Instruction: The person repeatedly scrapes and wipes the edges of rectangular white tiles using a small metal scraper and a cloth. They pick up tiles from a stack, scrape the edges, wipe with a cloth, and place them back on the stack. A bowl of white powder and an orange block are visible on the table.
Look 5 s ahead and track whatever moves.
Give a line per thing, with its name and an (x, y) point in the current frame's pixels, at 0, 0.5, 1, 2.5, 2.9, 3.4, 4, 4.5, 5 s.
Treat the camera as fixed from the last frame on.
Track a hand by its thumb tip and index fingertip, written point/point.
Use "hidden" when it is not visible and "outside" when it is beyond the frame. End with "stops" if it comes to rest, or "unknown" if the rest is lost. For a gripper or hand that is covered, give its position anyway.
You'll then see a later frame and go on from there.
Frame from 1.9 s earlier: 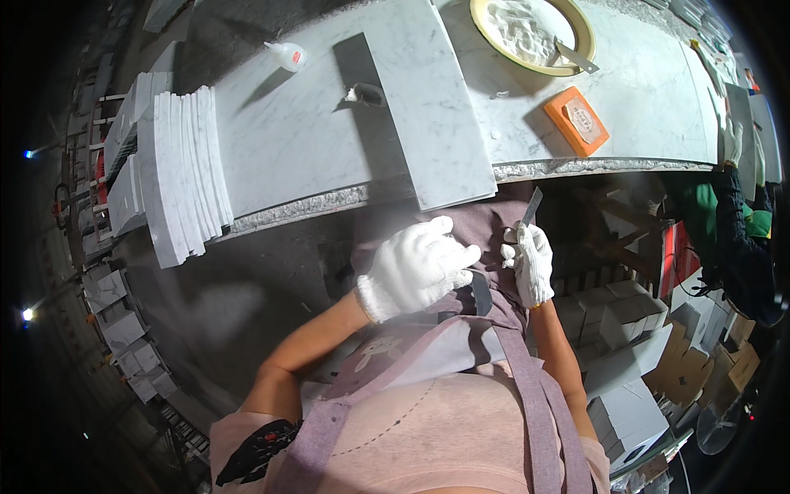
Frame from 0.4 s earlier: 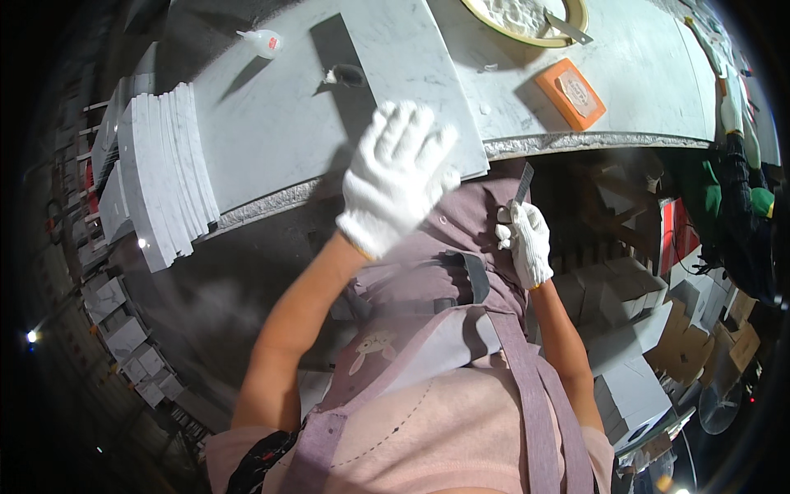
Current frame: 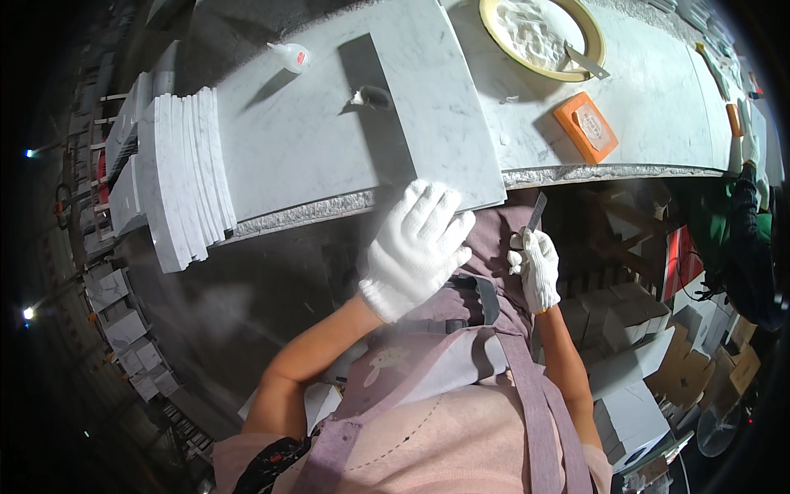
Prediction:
flat metal scraper blade: (537, 212) (545, 216) (556, 78) (466, 57) (444, 63) (489, 48) (436, 60) (422, 51) (427, 38)
left hand: (460, 251)/(465, 217) (456, 244)/(461, 212) (366, 132)/(355, 106) (372, 128)/(364, 100) (373, 126)/(363, 103) (374, 128)/(362, 103) (372, 127)/(362, 102) (370, 131)/(363, 103) (361, 129)/(355, 107)
right hand: (529, 233)/(522, 233) (536, 235)/(530, 234) (569, 117)/(572, 98) (490, 76)/(489, 69) (473, 82)/(472, 66) (493, 80)/(484, 76) (466, 77)/(446, 52) (453, 68)/(437, 53) (453, 53)/(437, 33)

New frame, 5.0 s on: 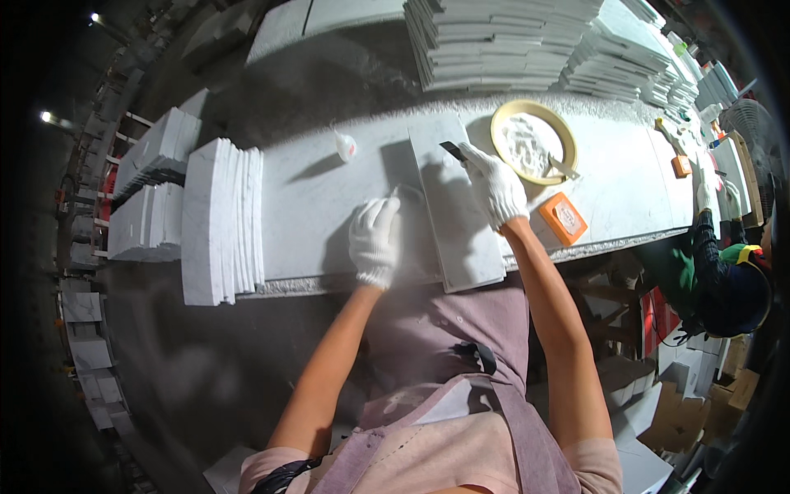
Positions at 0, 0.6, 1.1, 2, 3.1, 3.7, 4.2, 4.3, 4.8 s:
flat metal scraper blade: (454, 152) (442, 204) (441, 203) (440, 204) (441, 204) (461, 199) (446, 206) (445, 209) (444, 214)
small white squeeze bottle with red label: (346, 147) (338, 148) (396, 155) (422, 159) (418, 157) (342, 155) (345, 159) stops
left hand: (392, 218)/(390, 199) (353, 149)/(330, 146) (391, 164)/(385, 140) (403, 160)/(413, 142) (403, 165)/(405, 144) (352, 159)/(335, 156) (359, 172)/(330, 154) (361, 181)/(329, 162) (361, 197)/(350, 185)
right hand: (472, 165)/(461, 148) (459, 235)/(455, 204) (460, 234)/(454, 202) (459, 238)/(455, 200) (460, 233)/(456, 199) (469, 228)/(480, 195) (465, 227)/(463, 211) stops

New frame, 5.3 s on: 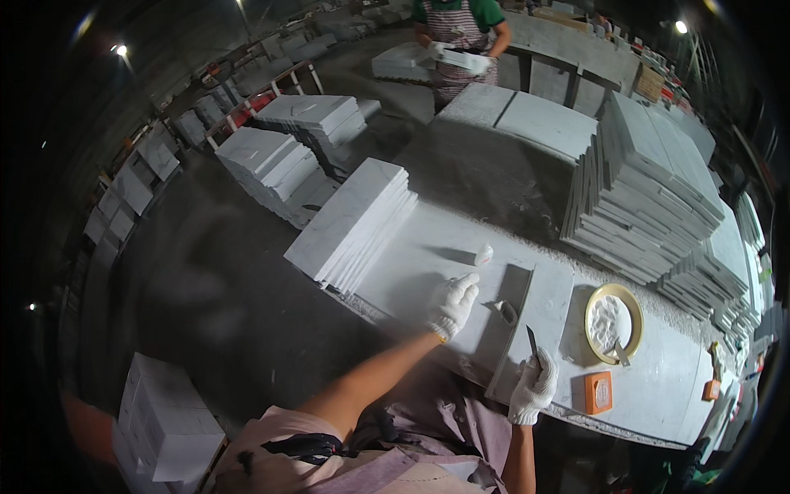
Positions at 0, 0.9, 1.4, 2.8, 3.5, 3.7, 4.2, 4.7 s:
flat metal scraper blade: (533, 345) (534, 343) (517, 350) (546, 335) (550, 334) (551, 334) (552, 344) (550, 351)
left hand: (475, 288)/(475, 277) (481, 294)/(480, 283) (473, 297)/(477, 285) (470, 309)/(470, 296) (470, 315)/(480, 297) (469, 313)/(476, 298) (468, 322)/(476, 303) (465, 323)/(476, 306)
right hand: (535, 363)/(540, 353) (529, 368)/(541, 350) (522, 367)/(524, 357) (545, 356)/(551, 344) (546, 359)/(555, 345) (546, 360)/(555, 346) (548, 365)/(554, 352) (544, 369)/(551, 359)

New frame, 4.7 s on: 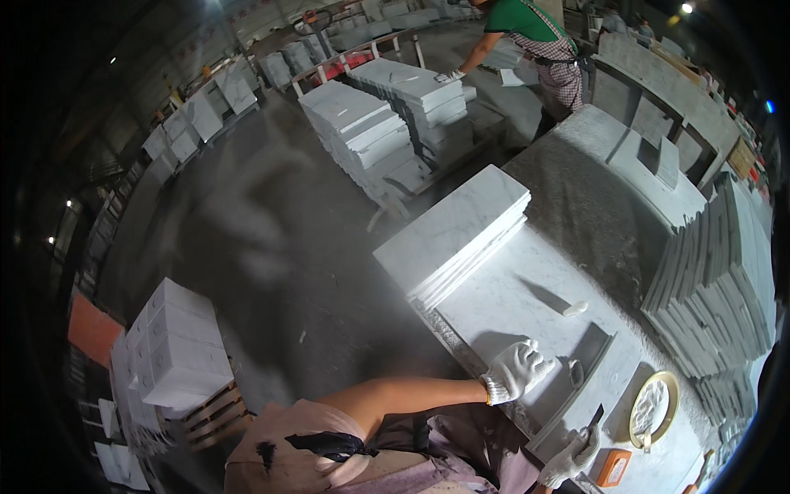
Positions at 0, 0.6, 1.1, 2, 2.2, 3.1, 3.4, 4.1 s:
flat metal scraper blade: (595, 419) (587, 411) (584, 410) (580, 411) (580, 412) (580, 410) hidden hidden
left hand: (535, 371)/(552, 358) (535, 368)/(543, 357) (564, 382)/(567, 372) (601, 388)/(624, 358) (595, 390)/(612, 367) (603, 382)/(619, 349) (594, 377)/(614, 347) (619, 353)/(630, 323)
right hand: (584, 435)/(593, 426) (577, 429)/(585, 423) (576, 428)/(583, 422) (573, 432)/(585, 423) (572, 432)/(585, 423) (571, 430)/(584, 424) (564, 427)/(581, 418) (546, 486)/(555, 480)

